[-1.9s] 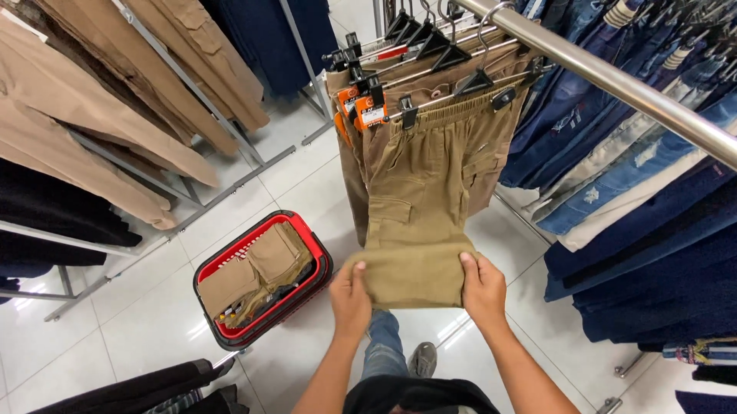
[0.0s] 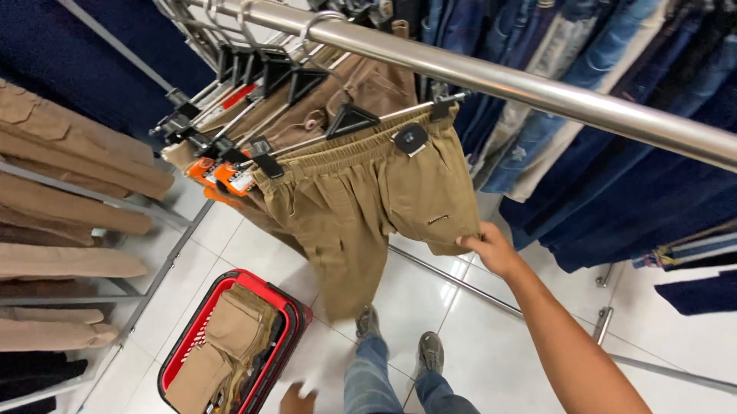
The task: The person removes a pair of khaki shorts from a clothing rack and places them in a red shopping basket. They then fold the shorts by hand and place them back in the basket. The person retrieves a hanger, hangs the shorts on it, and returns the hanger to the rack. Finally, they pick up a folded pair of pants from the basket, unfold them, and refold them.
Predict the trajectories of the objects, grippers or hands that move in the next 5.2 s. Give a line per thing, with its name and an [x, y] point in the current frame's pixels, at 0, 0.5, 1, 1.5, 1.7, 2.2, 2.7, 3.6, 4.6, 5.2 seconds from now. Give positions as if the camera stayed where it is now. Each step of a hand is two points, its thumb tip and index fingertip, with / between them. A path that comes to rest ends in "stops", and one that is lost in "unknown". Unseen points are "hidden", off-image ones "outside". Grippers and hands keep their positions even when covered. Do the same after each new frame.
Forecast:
olive khaki cargo pants: [374, 201] [446, 219] [419, 220] [415, 228] [415, 234] [419, 233] [421, 240] [427, 237] [430, 269] [432, 264]
right hand: [452, 237]/[446, 229] [502, 260]/[491, 271] [498, 254]/[496, 282] [501, 242]/[497, 267] [492, 244]/[495, 271] [494, 253]/[492, 266] [481, 301]/[477, 288] [511, 257]/[510, 291] [494, 344]/[484, 345] [506, 317]/[491, 343]

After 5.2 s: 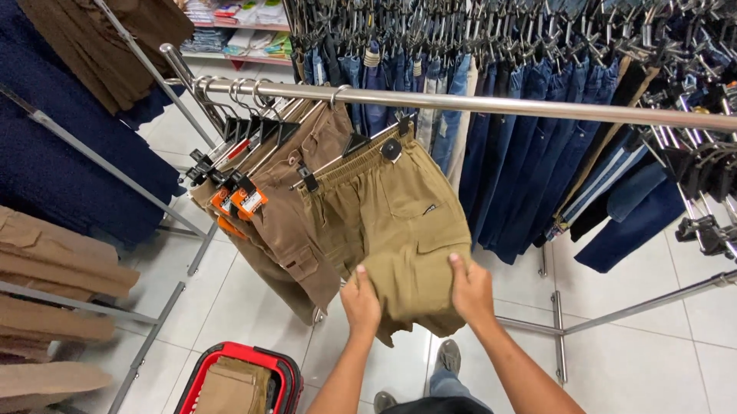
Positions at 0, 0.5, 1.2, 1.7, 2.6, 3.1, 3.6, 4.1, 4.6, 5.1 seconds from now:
left hand: [358, 269]/[370, 275] [347, 271]/[361, 273] [374, 303]/[385, 292] [364, 277]/[375, 296] [355, 273]/[363, 297] [355, 270]/[364, 261] [378, 287]/[380, 280] [357, 278]/[366, 298] [337, 278]/[355, 285] [340, 274]/[355, 279]
right hand: [456, 254]/[454, 280] [454, 244]/[455, 269] [462, 298]/[453, 286] [446, 275]/[449, 301] [450, 264]/[453, 292] [445, 264]/[438, 255] [446, 284]/[435, 275] [455, 269]/[463, 293] [460, 263]/[455, 285] [459, 254]/[451, 276]

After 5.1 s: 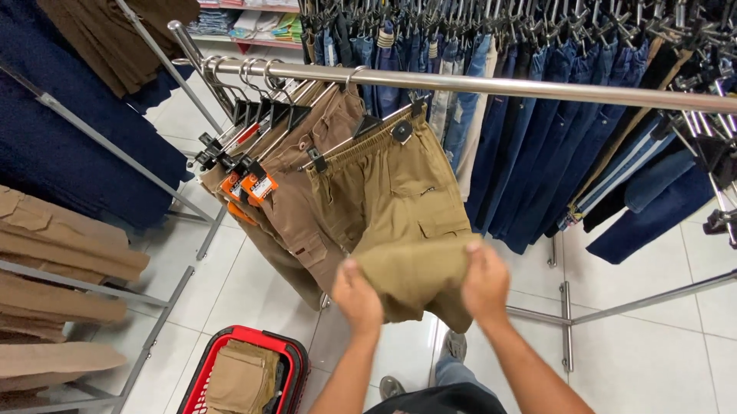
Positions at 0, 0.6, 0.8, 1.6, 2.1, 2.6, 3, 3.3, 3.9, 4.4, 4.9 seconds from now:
left hand: [352, 262]/[367, 267] [383, 289]/[388, 284] [374, 273]/[377, 287] [351, 273]/[366, 288] [349, 271]/[365, 288] [353, 261]/[363, 267] [382, 286]/[387, 284] [370, 280]/[377, 291] [361, 274]/[372, 289] [355, 269]/[367, 277] [394, 299]/[396, 295]
right hand: [475, 245]/[466, 266] [467, 272]/[460, 256] [476, 263]/[473, 278] [474, 260]/[466, 274] [472, 258]/[464, 272] [462, 266]/[461, 254] [471, 275]/[460, 263] [475, 270]/[475, 292] [474, 265]/[470, 287] [475, 258]/[468, 269] [473, 271]/[465, 268]

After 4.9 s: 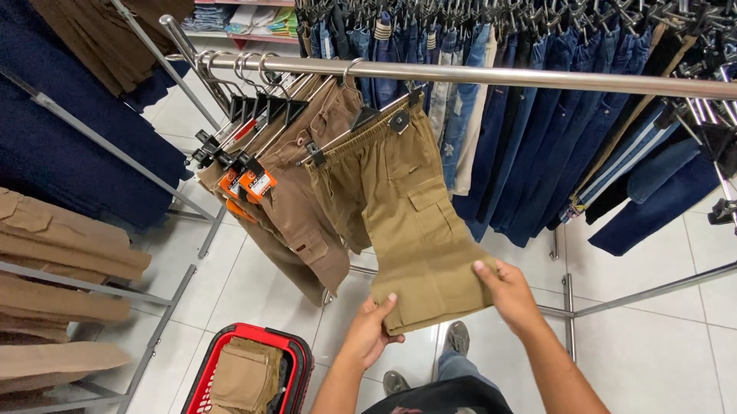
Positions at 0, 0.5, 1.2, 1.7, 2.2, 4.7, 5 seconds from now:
olive khaki cargo pants: [405, 213] [406, 209] [394, 205] [395, 203] [393, 199] [361, 233] [361, 233]
left hand: [395, 294]/[397, 290] [390, 281]/[396, 277] [359, 252]/[369, 256] [354, 247]/[364, 250] [366, 252]/[375, 255] outside outside
right hand: [474, 265]/[467, 262] [484, 255]/[489, 279] [480, 233]/[470, 259] [484, 217]/[472, 235] [483, 219]/[476, 239] [443, 385]/[443, 377] outside

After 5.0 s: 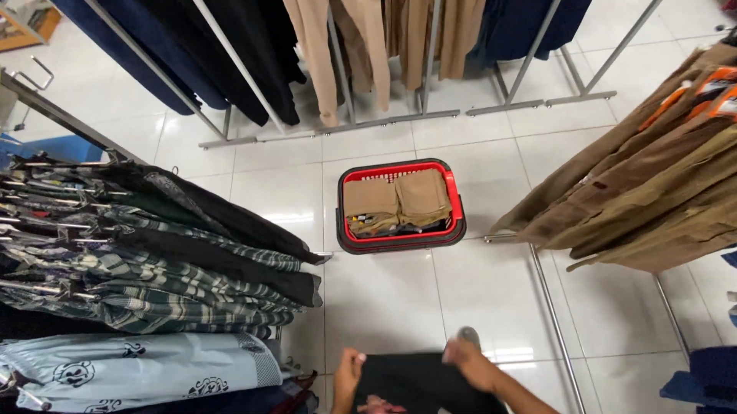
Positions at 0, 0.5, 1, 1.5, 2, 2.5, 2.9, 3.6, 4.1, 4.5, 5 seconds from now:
tan pants with dotted waistband lining: [423, 194] [423, 194] [423, 194] [418, 194] [416, 191] [403, 204] [376, 245] [387, 257] [384, 245] [351, 252] [368, 259]
left hand: [365, 353]/[365, 359] [369, 361]/[366, 363] [427, 353]/[427, 356] [398, 294]/[391, 307] [402, 291]/[399, 295] [370, 236]/[402, 244] [371, 264]/[377, 249] [371, 279]/[380, 236] [255, 241]/[284, 212] [251, 255]/[278, 224] [357, 289]/[384, 255]
right hand: [443, 363]/[445, 365] [419, 332]/[419, 326] [438, 223]/[440, 221] [415, 181]/[416, 176] [423, 185]/[421, 185] [421, 231]/[413, 219] [426, 250]/[415, 233] [422, 242]/[389, 233] [467, 264]/[447, 264] [462, 273]/[460, 252] [338, 325]/[380, 232]

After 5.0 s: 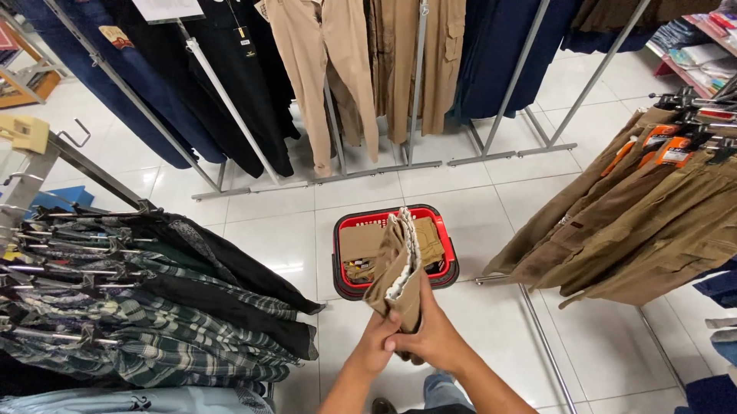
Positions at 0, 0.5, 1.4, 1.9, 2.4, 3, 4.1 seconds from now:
tan pants with dotted waistband lining: [398, 282] [411, 286] [434, 277] [418, 264] [388, 295] [388, 305] [415, 291]
left hand: [391, 309]/[407, 281] [321, 273]/[352, 253] [264, 290]/[268, 285] [323, 282]/[321, 276] [369, 299]/[365, 269] [359, 298]/[363, 276] [423, 342]/[401, 280]
right hand: [381, 339]/[407, 258] [467, 274]/[455, 269] [523, 263]/[514, 247] [432, 279]/[428, 269] [416, 305]/[403, 280] [424, 316]/[423, 272] [421, 325]/[406, 301]

